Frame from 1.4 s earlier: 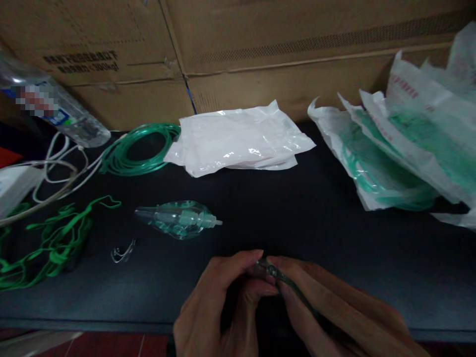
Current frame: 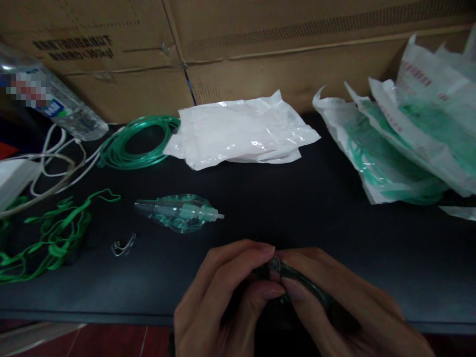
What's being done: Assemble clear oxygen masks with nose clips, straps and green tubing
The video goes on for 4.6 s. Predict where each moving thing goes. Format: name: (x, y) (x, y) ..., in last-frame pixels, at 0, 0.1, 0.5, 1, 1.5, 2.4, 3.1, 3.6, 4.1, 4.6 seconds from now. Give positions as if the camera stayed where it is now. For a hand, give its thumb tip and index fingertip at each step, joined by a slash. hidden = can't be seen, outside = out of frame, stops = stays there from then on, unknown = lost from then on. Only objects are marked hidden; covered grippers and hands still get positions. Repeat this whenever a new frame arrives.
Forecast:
clear green oxygen mask: (299, 283) (300, 285) (297, 285) (293, 282) (285, 275) (284, 281) (289, 283) (289, 276) (296, 270) (301, 266)
metal nose clip: (275, 268) (276, 272) (277, 271) (271, 273) (266, 270) (268, 277) (271, 272) (275, 266) (280, 258) (285, 253)
left hand: (266, 275)/(274, 257) (266, 277)/(274, 259) (270, 280)/(275, 260) (250, 272)/(274, 271) (248, 280)/(268, 273) (257, 278)/(274, 278) (256, 276)/(267, 277) (251, 285)/(262, 272) (269, 270)/(278, 269) (273, 265)/(283, 262)
right hand: (296, 274)/(273, 272) (292, 278)/(274, 280) (294, 276)/(268, 275) (289, 283)/(273, 260) (288, 287)/(268, 261) (290, 294)/(269, 284) (295, 285)/(271, 279) (293, 282)/(272, 270) (304, 289)/(276, 275) (304, 285)/(278, 274)

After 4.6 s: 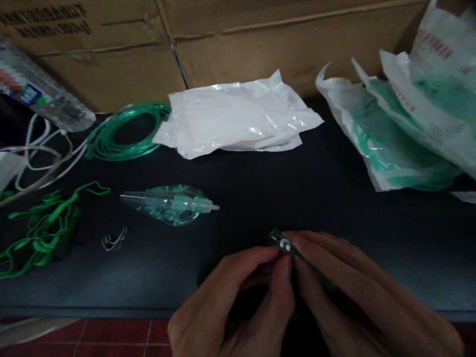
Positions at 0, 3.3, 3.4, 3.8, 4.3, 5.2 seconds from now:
clear green oxygen mask: (301, 258) hidden (296, 254) (306, 248) (301, 262) (314, 292)
metal nose clip: (285, 245) (283, 236) (284, 236) (276, 227) (262, 237) (277, 274)
left hand: (272, 258)/(282, 255) (277, 253)/(282, 247) (277, 253)/(282, 247) (275, 243)/(280, 245) (265, 245)/(263, 266) (274, 298)/(290, 256)

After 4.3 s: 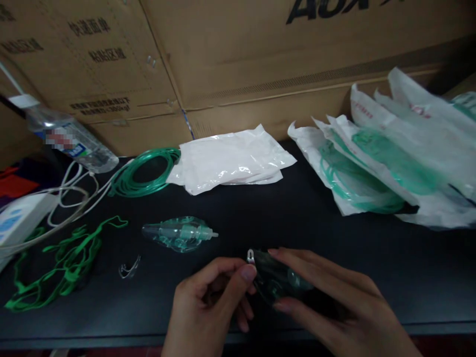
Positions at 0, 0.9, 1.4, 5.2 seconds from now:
clear green oxygen mask: (281, 278) (285, 297) (288, 298) (281, 269)
metal nose clip: (251, 258) (262, 288) (265, 285) (126, 273)
left hand: (252, 264)/(253, 283) (262, 310)/(269, 271) (262, 320)/(272, 291) (123, 288)/(128, 274)
right hand: (284, 293)/(269, 259) (280, 316)/(271, 274) (286, 308)/(278, 271) unknown

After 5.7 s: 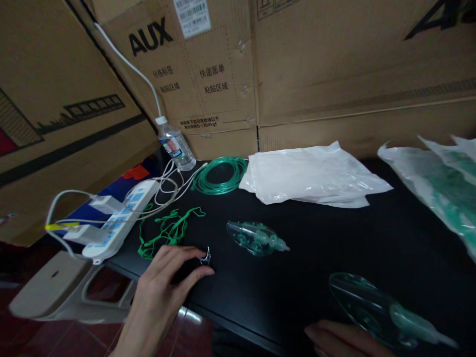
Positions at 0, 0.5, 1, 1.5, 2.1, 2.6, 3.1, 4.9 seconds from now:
clear green oxygen mask: (378, 312) (378, 312) (378, 312) (378, 312) (378, 312) (364, 303) (354, 297) (308, 286)
left hand: (212, 271)/(205, 257) (198, 277)/(202, 268) (195, 269)/(203, 267) (199, 269)/(203, 268) (200, 273)/(197, 268) (210, 264)/(206, 247) (275, 301)/(270, 275) (277, 258)/(287, 265)

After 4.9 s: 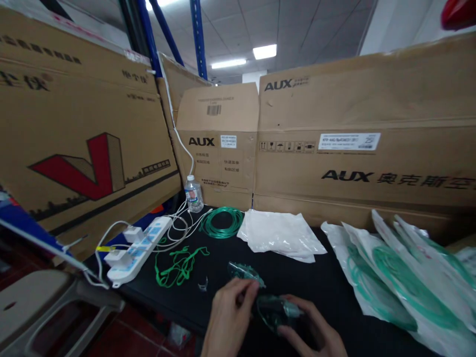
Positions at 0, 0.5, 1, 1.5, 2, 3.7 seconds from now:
clear green oxygen mask: (276, 311) (253, 279) (250, 276) (246, 270) (244, 270) hidden
left hand: (260, 284)/(264, 292) (238, 269)/(249, 260) (236, 261)/(248, 259) (232, 260)/(243, 255) (232, 257)/(240, 256) (303, 314)/(299, 324)

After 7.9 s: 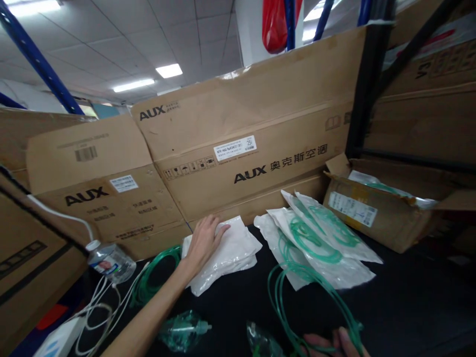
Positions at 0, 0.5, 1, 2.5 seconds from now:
clear green oxygen mask: (263, 342) (263, 342) (263, 342) outside
left hand: (227, 227)/(224, 219) (247, 251)/(238, 235) (248, 243)/(250, 236) outside/(254, 342)

